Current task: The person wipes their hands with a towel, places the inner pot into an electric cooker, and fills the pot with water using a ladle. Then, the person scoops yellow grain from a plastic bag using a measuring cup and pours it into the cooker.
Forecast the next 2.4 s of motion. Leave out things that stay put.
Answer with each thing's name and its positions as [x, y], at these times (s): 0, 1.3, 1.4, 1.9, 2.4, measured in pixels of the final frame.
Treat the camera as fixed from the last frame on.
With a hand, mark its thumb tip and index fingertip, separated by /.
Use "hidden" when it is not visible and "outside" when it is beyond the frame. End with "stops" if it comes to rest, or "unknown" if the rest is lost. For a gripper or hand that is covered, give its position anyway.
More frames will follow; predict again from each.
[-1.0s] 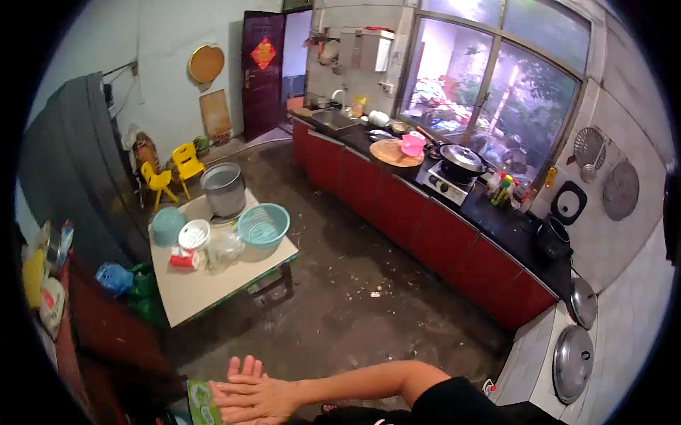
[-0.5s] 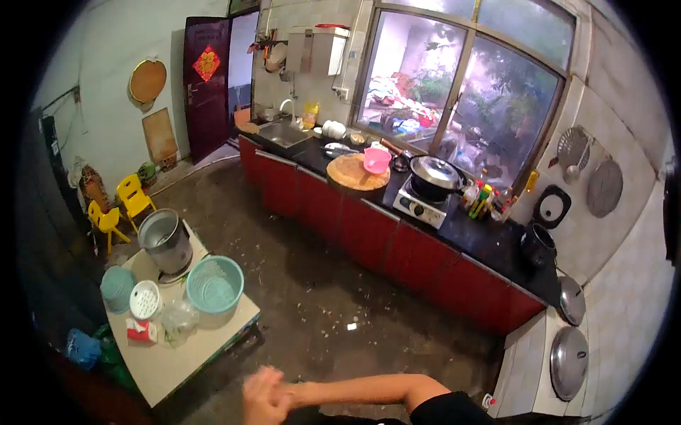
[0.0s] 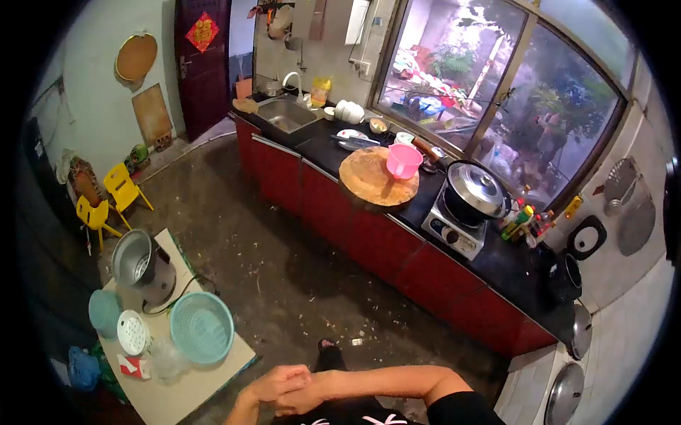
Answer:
left hand: [306, 384]/[310, 384] [222, 182]/[225, 183] [229, 171]/[232, 172] [229, 165]/[228, 165] [196, 137]/[197, 139]
right hand: [283, 414]/[286, 409] [228, 178]/[219, 171] [233, 171]/[224, 167] [225, 160]/[217, 163] [196, 140]/[191, 142]

